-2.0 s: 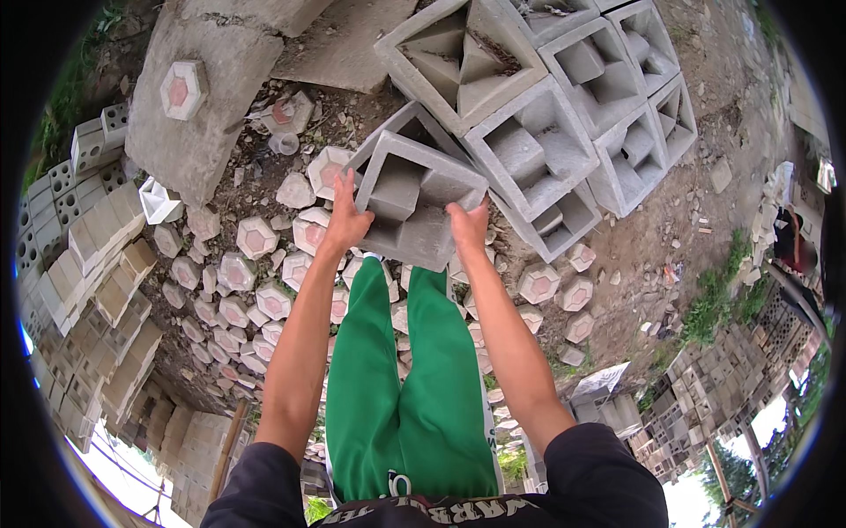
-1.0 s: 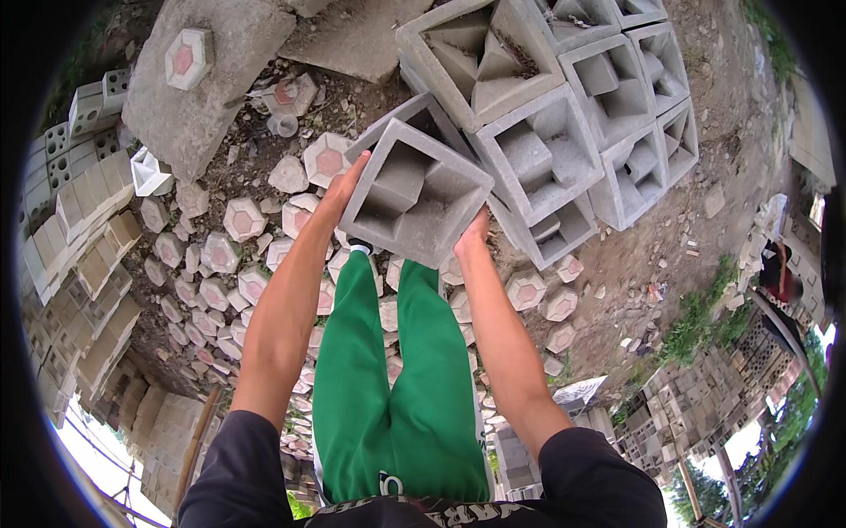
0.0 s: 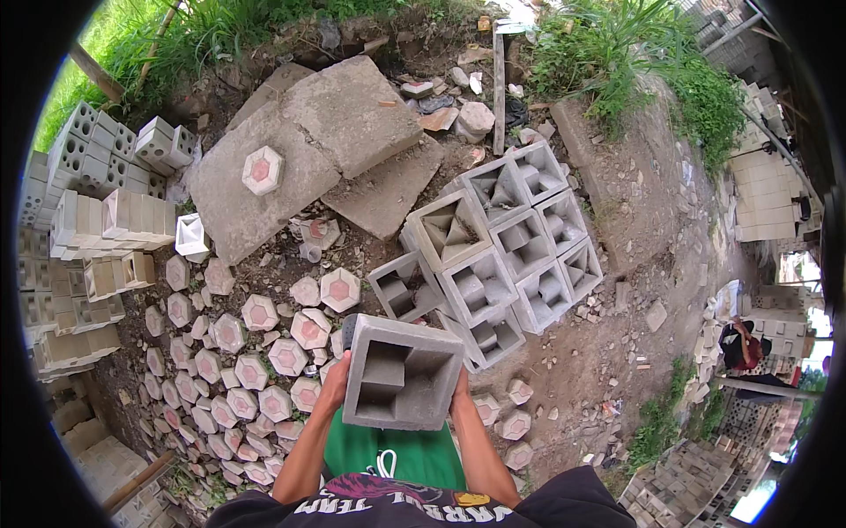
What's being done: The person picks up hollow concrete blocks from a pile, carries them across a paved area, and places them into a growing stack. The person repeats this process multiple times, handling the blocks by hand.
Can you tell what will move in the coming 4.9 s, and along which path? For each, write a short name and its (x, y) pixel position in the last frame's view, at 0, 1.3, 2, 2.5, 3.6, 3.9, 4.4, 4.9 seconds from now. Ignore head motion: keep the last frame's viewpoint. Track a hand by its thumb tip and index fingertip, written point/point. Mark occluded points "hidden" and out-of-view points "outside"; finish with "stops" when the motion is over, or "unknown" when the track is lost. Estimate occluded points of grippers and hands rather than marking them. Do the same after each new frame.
gray hollow concrete block: (402, 374) (296, 352) (204, 400) (181, 413) (200, 482) (209, 508) (211, 524) outside
left hand: (346, 353)/(361, 364) (233, 374)/(260, 356) (204, 448)/(213, 420) (201, 469)/(199, 441) (233, 522)/(227, 497) outside/(231, 523) outside outside
right hand: (453, 351)/(434, 349) (338, 297)/(314, 306) (176, 349)/(188, 368) (144, 367)/(163, 381) (160, 456)/(179, 462) (170, 487)/(189, 490) (176, 507)/(193, 510) (169, 510)/(183, 515)

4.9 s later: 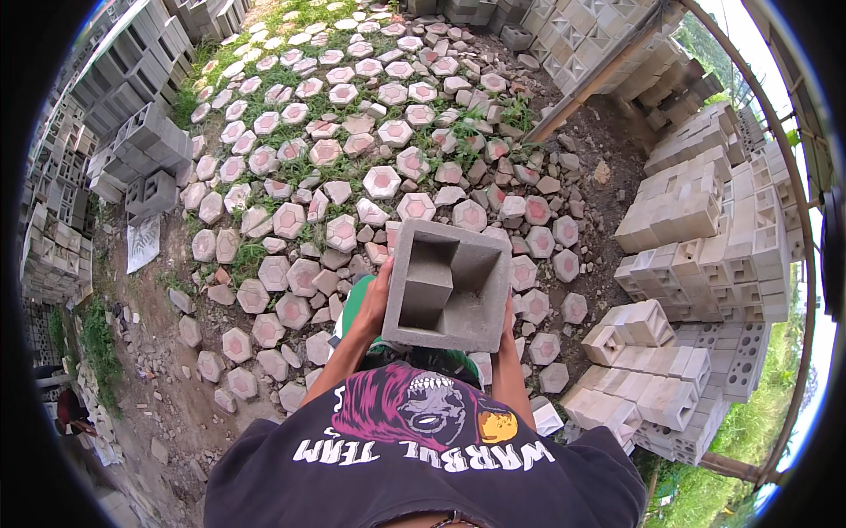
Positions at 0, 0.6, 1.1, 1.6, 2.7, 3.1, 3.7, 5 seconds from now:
gray hollow concrete block: (448, 285) (438, 203) (414, 124) (419, 91) (444, 32) (432, 27) (449, 5) outside
left hand: (385, 260)/(407, 283) (382, 164)/(399, 193) (361, 96)/(381, 121) (373, 64)/(393, 84) (415, 15)/(419, 37) (403, 11)/(411, 29) outside/(430, 5) outside
right hand: (507, 283)/(483, 270) (497, 216)/(477, 207) (469, 123)/(450, 122) (471, 88)/(453, 92) unknown

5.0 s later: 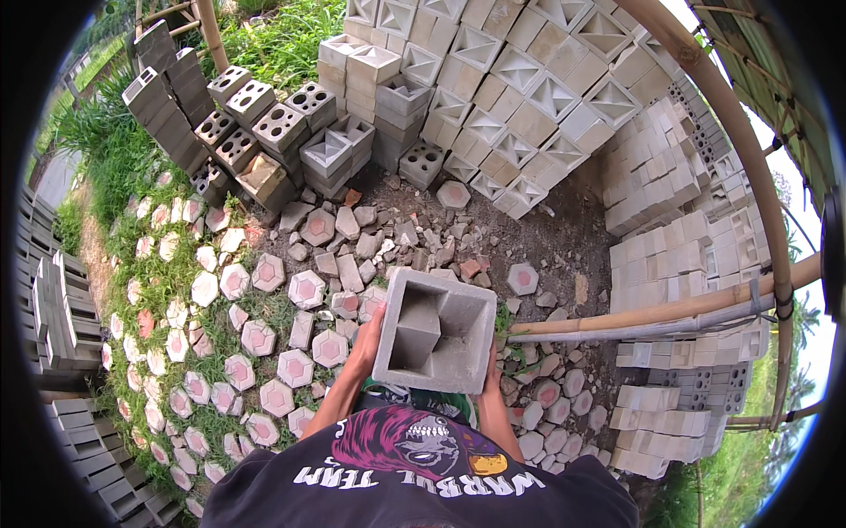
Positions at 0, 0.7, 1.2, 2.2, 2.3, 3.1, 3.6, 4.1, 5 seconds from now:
gray hollow concrete block: (436, 330) (446, 285) (495, 225) (455, 140) (454, 133) (454, 111) (434, 110) (417, 102) (412, 108)
left hand: (379, 305)/(393, 329) (388, 277)/(407, 289) (448, 211)/(460, 229) (418, 122)/(424, 136) (415, 116)/(423, 130) (422, 104)/(427, 119) (405, 99)/(411, 114) (391, 89)/(394, 106) (378, 101)/(384, 118)
right hand: (493, 331)/(472, 323) (487, 265)/(468, 271) (529, 213)/(513, 222) (492, 143)/(477, 152) (488, 133)/(473, 143) (485, 99)/(469, 111) (467, 103)/(456, 116) (437, 100)/(436, 112) (431, 102)/(429, 113)

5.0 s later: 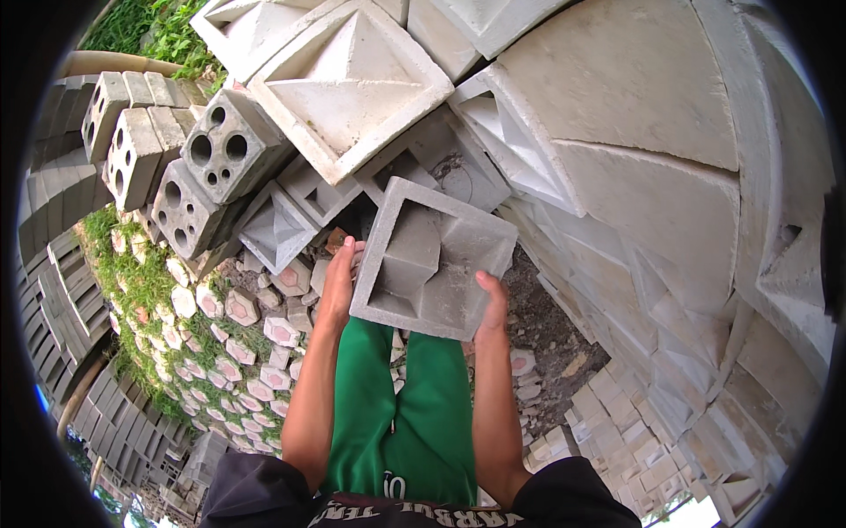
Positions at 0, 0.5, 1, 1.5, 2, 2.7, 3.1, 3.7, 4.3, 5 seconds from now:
gray hollow concrete block: (432, 260) (434, 259) (432, 251) (430, 223) (433, 196) (436, 190) (437, 189) (439, 191) (440, 190) (431, 191)
left hand: (346, 238)/(368, 248) (352, 284)/(343, 267) (339, 272)/(331, 252) (319, 227)/(316, 204) (304, 194)/(323, 165) (330, 203)/(357, 176) (352, 209)/(384, 185) (356, 207)/(386, 185) (336, 180)/(369, 157) (381, 301)/(375, 281)
right hand: (480, 275)/(476, 258) (479, 272)/(474, 254) (479, 264)/(467, 245) (479, 242)/(465, 224) (493, 215)/(473, 199) (499, 210)/(489, 195) (494, 206)/(493, 190) (497, 203)/(494, 187) (486, 209)/(486, 195) (435, 302)/(457, 267)

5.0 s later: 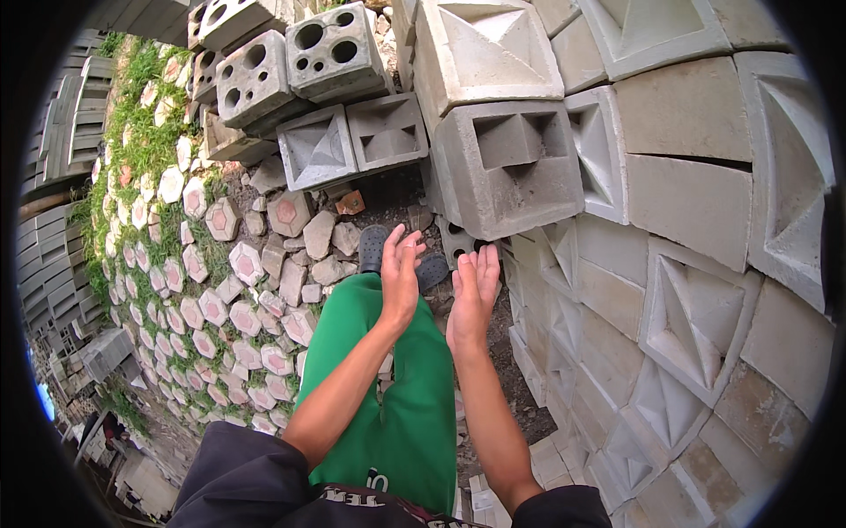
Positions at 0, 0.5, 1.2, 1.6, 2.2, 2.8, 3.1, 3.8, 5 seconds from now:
left hand: (409, 241)/(405, 226) (319, 319)/(330, 318) (236, 401)/(250, 405) (227, 444)/(238, 450) (201, 476)/(205, 478) (197, 492)/(195, 491) (184, 483)/(185, 481) (184, 486)/(185, 483) (197, 511)/(198, 508)
right hand: (468, 258)/(490, 245) (345, 322)/(350, 301) (219, 375)/(237, 391) (202, 424)/(209, 428) (182, 452)/(184, 453) (167, 466)/(174, 466) (161, 465)/(167, 464) (158, 469)/(162, 468) (179, 498)/(182, 496)

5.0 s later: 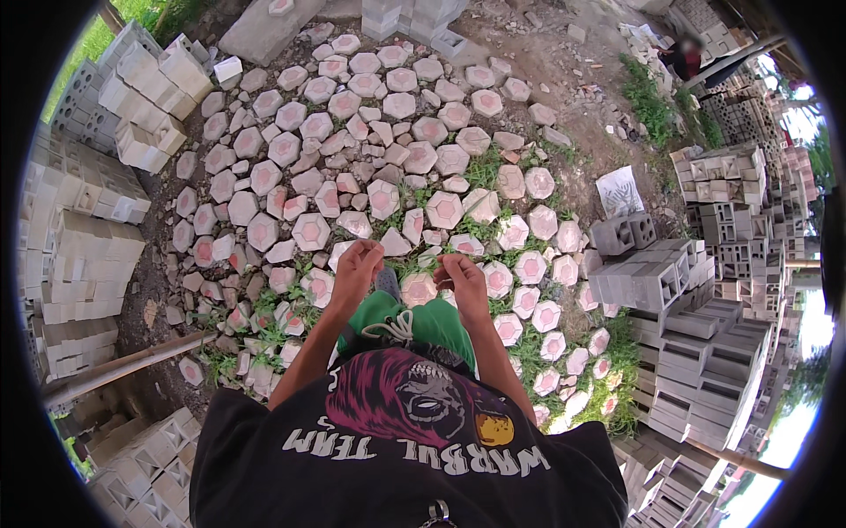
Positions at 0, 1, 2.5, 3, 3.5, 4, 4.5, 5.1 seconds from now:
left hand: (381, 249)/(383, 253) (367, 98)/(369, 103) outside outside outside outside outside outside
right hand: (451, 262)/(440, 264) (438, 92)/(431, 99) outside outside outside outside outside outside

